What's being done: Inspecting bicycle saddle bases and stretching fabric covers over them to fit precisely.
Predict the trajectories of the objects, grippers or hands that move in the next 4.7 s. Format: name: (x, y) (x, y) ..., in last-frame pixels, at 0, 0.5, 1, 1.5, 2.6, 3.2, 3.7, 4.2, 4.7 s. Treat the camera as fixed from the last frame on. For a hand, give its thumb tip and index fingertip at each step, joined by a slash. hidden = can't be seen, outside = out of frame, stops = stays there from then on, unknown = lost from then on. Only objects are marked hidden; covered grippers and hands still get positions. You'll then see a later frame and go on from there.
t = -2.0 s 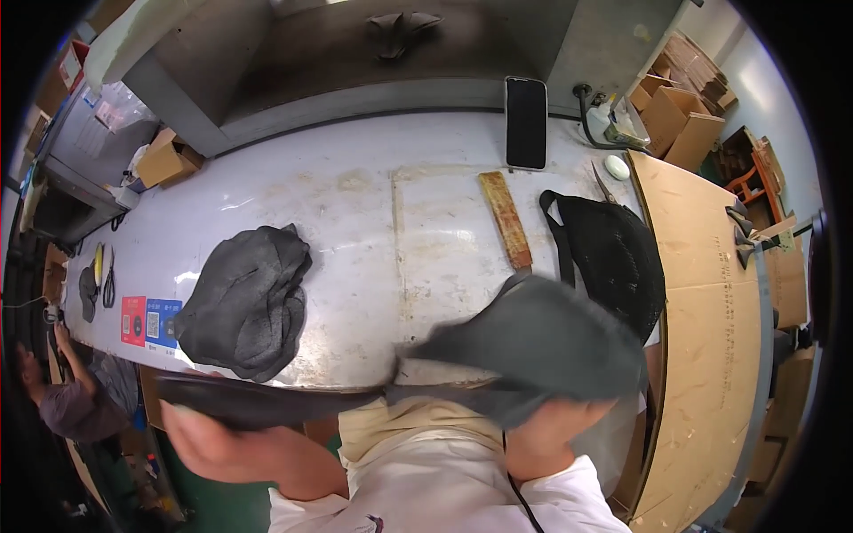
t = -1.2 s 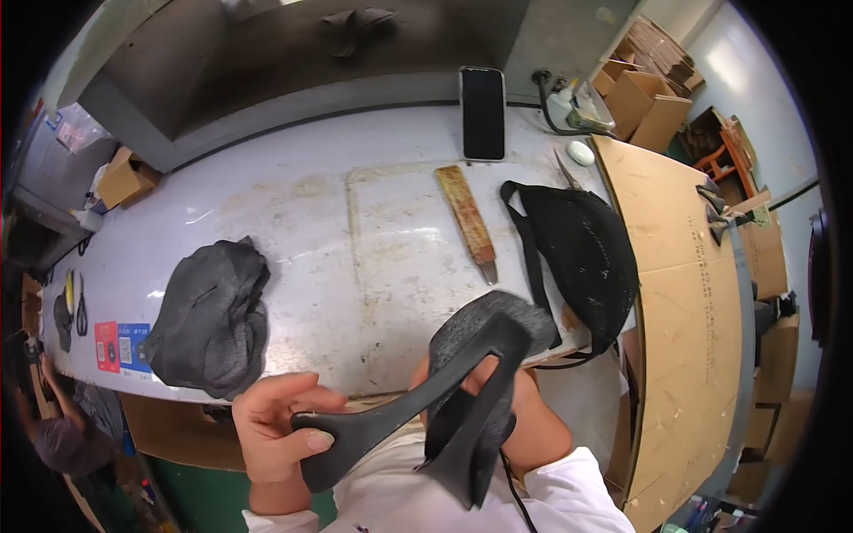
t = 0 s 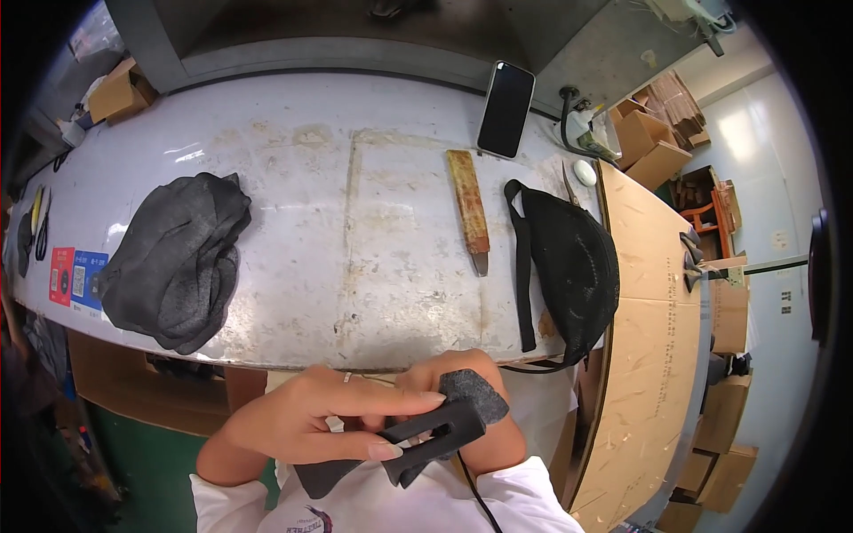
black slotted saddle base: (393, 450) (395, 450) (401, 454) (413, 464) (427, 436) (448, 411) (436, 401) (438, 401) (409, 362)
dark fabric saddle cover: (469, 397) (466, 413) (466, 400) (479, 408) (478, 354) (494, 307) (470, 298) (477, 309) (405, 356)
left hand: (392, 458)/(437, 396) (376, 473)/(423, 423) (387, 460)/(434, 407) (397, 462)/(435, 424) (385, 437)/(410, 394) (377, 438)/(403, 380) (378, 424)/(399, 372) (379, 439)/(405, 389) (365, 391)/(355, 318)
right hand: (451, 413)/(420, 408) (459, 420)/(430, 427) (424, 408)/(430, 404) (440, 412)/(441, 415) (436, 402)/(419, 416) (411, 449)/(404, 411) (404, 436)/(363, 398) (421, 433)/(385, 414) (388, 455)/(366, 360)

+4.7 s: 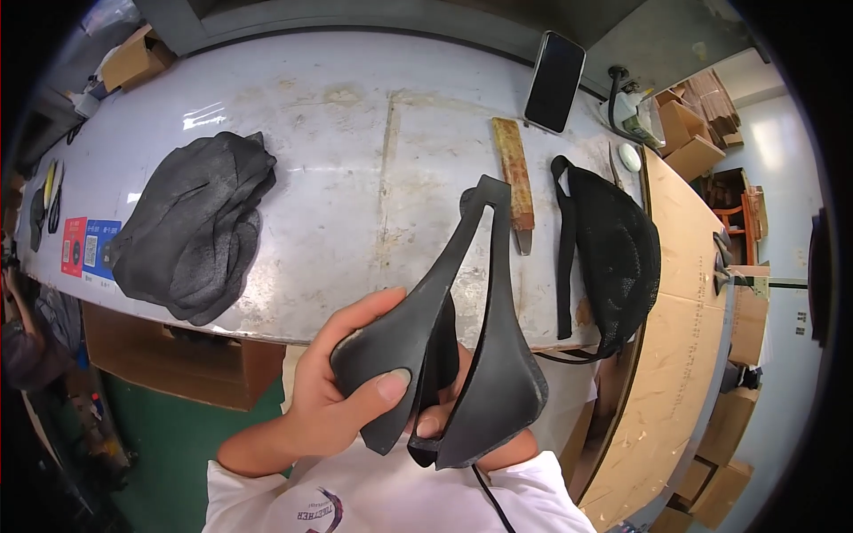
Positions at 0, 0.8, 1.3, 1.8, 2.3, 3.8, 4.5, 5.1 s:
black slotted saddle base: (446, 346) (455, 362) (425, 298) (379, 274) (368, 260) (257, 313) (320, 338) (329, 342)
dark fabric saddle cover: (443, 340) (481, 244) (411, 152) (385, 257) (362, 241) (229, 297) (355, 320) (337, 330)
left hand: (398, 379)/(390, 295) (416, 418)/(415, 335) (392, 346)/(360, 264) (371, 341)/(291, 256) (360, 308)/(310, 228) (317, 327)/(278, 261) (401, 420)/(396, 305) (410, 394)/(410, 293)
right hand: (417, 448)/(396, 339) (448, 389)/(445, 265) (431, 385)/(421, 430) (436, 379)/(406, 424) (436, 470)/(433, 341) (420, 422)/(438, 394) (399, 381)/(422, 382) (417, 337)/(418, 347)

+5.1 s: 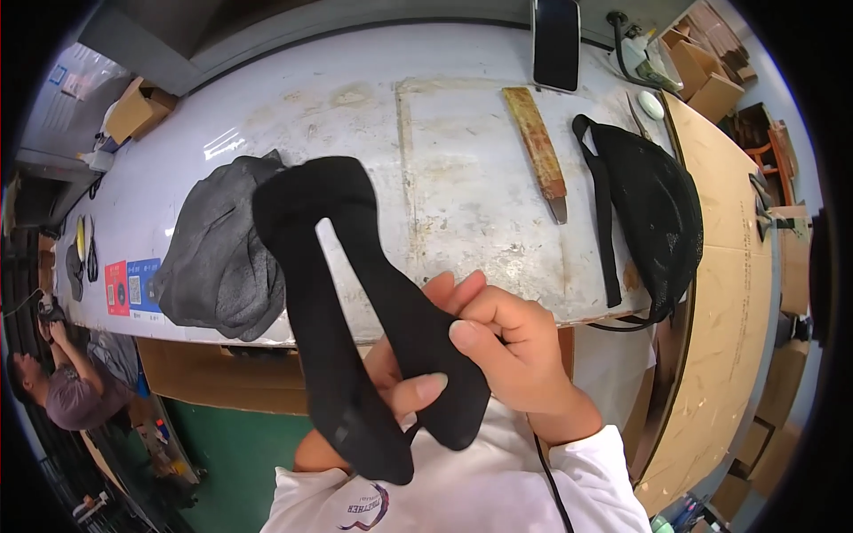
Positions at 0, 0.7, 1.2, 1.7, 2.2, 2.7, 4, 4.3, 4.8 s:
black slotted saddle base: (367, 340) (375, 352) (381, 345) (409, 359) (430, 385) (328, 356) (367, 363) (362, 364) (371, 383)
dark fabric saddle cover: (373, 326) (376, 338) (388, 331) (416, 352) (436, 378) (327, 349) (373, 363) (370, 359) (375, 379)
left hand: (450, 382)/(443, 279) (446, 392)/(456, 367) (436, 395)/(452, 387) (442, 386)/(447, 350) (459, 451)/(466, 421) (407, 365)/(417, 303) (304, 279)/(412, 309) (314, 286)/(397, 307) (310, 318)/(414, 271)
right hand: (454, 324)/(458, 333) (443, 327)/(448, 333) (445, 352)/(452, 377) (487, 332)/(483, 346) (473, 375)/(459, 378) (520, 294)/(469, 348) (440, 363)/(457, 371) (452, 303)/(440, 291) (423, 298)/(435, 304)

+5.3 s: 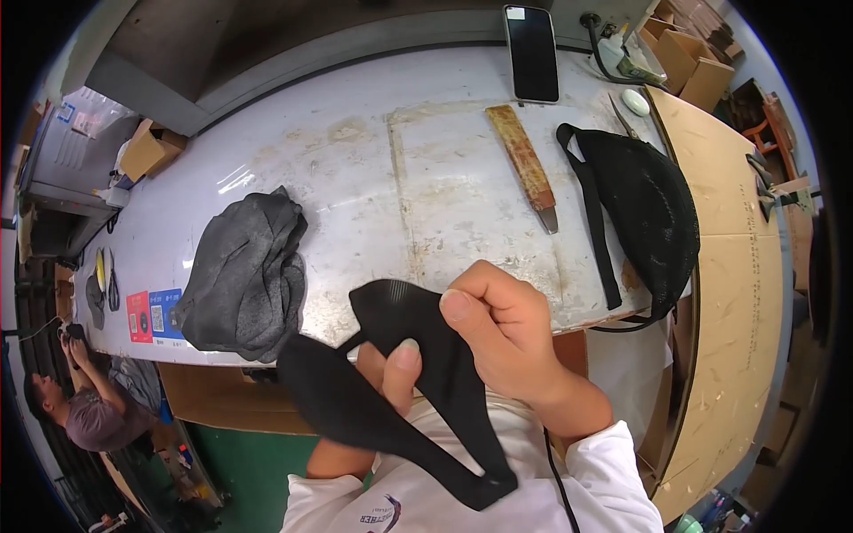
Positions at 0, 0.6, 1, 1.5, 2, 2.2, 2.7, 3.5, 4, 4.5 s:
black slotted saddle base: (403, 389) (413, 402) (405, 387) (403, 338) (295, 293) (291, 317) (320, 286) (450, 396) (439, 401) (442, 401)
dark fabric saddle cover: (407, 384) (419, 397) (412, 379) (408, 326) (294, 281) (290, 300) (322, 274) (449, 390) (439, 394) (441, 397)
left hand: (414, 349)/(433, 322) (419, 365)/(447, 337) (400, 347)/(420, 322) (415, 408)/(450, 352) (373, 329)/(345, 277) (388, 350)/(346, 292) (363, 340)/(356, 289) (427, 332)/(425, 353) (420, 324)/(417, 349) (435, 318)/(441, 324)
right hand: (449, 302)/(453, 315) (459, 295)/(445, 320) (466, 378)/(468, 402) (469, 359)/(452, 370) (462, 359)/(465, 324) (446, 359)/(454, 339) (452, 368)/(477, 315) (452, 322)/(463, 282) (447, 320)/(463, 286) (456, 319)/(471, 341)

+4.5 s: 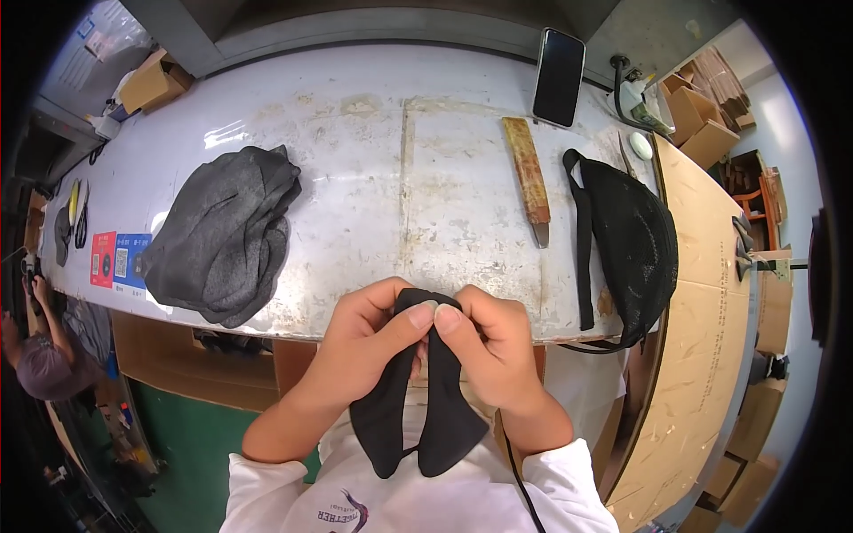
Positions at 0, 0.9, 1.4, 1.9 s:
black slotted saddle base: (418, 393) (441, 390) outside outside
dark fabric saddle cover: (418, 389) (443, 386) outside outside
left hand: (425, 308)/(427, 315) (461, 332)/(443, 329) outside (418, 3)/outside
right hand: (446, 311)/(454, 337) (474, 312)/(464, 335) (531, 318)/(532, 312) (513, 315)/(519, 318)

